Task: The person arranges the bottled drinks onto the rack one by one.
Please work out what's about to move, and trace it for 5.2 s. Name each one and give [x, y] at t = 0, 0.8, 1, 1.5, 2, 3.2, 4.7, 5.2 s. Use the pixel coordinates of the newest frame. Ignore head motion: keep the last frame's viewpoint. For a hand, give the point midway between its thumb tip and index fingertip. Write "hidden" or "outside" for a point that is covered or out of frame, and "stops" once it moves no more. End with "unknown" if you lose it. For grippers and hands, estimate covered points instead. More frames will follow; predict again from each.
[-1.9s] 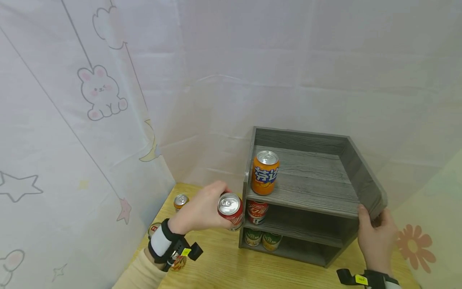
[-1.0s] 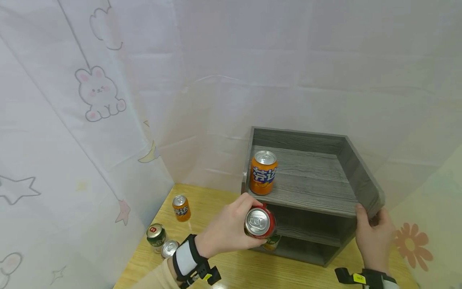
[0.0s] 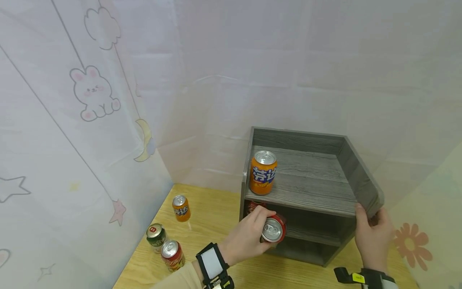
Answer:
red cola can: [274, 228] [277, 224] [278, 225] [281, 222] [284, 218] [281, 216] [277, 215] [277, 215]
left hand: [280, 230] [280, 225] [281, 226] [284, 223] [284, 220] [280, 217] [270, 226] [227, 191]

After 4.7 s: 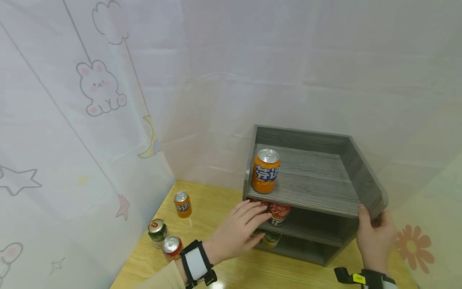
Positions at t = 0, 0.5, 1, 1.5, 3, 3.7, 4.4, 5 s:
red and yellow can: [173, 249] [173, 249] [173, 249] [173, 249] [178, 251] [189, 240] [213, 235] [227, 230]
left hand: [272, 225] [230, 189] [208, 192] [198, 211] [180, 250] [191, 238] [215, 236] [230, 233]

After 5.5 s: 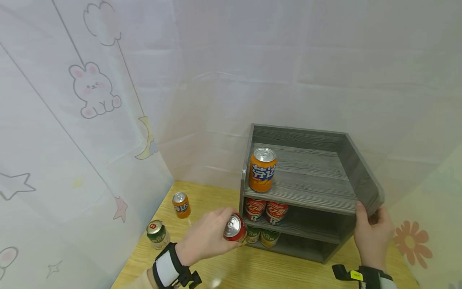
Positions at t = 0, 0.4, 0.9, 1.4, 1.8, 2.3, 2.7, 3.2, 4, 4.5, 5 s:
red and yellow can: [236, 229] [253, 228] [277, 229] [290, 230] [295, 230] [303, 229] [304, 232] [305, 227] [306, 225] [306, 223] [306, 220]
left hand: [244, 232] [262, 229] [286, 231] [299, 233] [304, 232] [311, 230] [311, 232] [310, 226] [311, 222] stops

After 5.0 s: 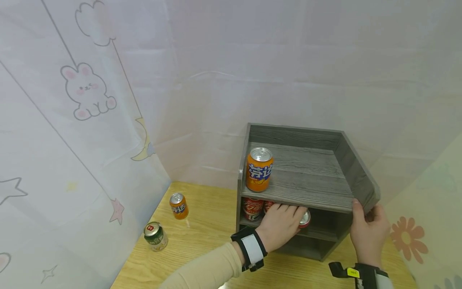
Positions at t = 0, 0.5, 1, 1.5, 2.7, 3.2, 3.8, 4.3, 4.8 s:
left hand: [309, 220] [308, 218] [306, 213] [306, 211] [301, 215] [301, 226] [286, 230] [236, 191] [190, 166]

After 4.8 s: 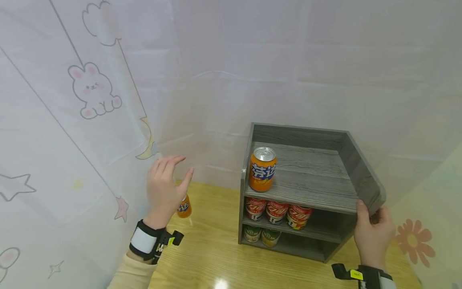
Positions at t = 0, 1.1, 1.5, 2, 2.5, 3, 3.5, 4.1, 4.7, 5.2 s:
green can with gold top: [159, 234] [159, 234] [159, 234] [159, 234] [159, 232] [159, 232] [158, 232] [160, 229] [173, 224] [187, 222]
left hand: [193, 165] [161, 201] [162, 213] [164, 227] [161, 232] [161, 234] [161, 235] [164, 232] [178, 226] [192, 225]

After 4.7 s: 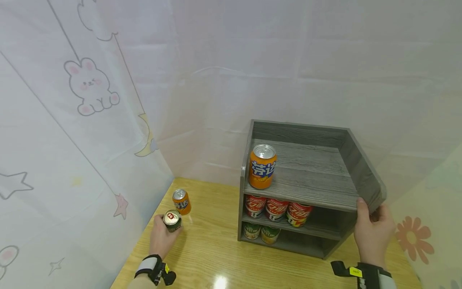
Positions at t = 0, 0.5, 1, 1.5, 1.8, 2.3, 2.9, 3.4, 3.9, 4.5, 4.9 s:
green can with gold top: [173, 222] [186, 220] [202, 225] [218, 234] [231, 240] [256, 246] [279, 255] [290, 253] [297, 250] [299, 246] [299, 242]
left hand: [177, 223] [192, 223] [208, 229] [224, 239] [237, 245] [262, 250] [281, 256] [292, 253] [299, 251] [300, 247] [298, 245]

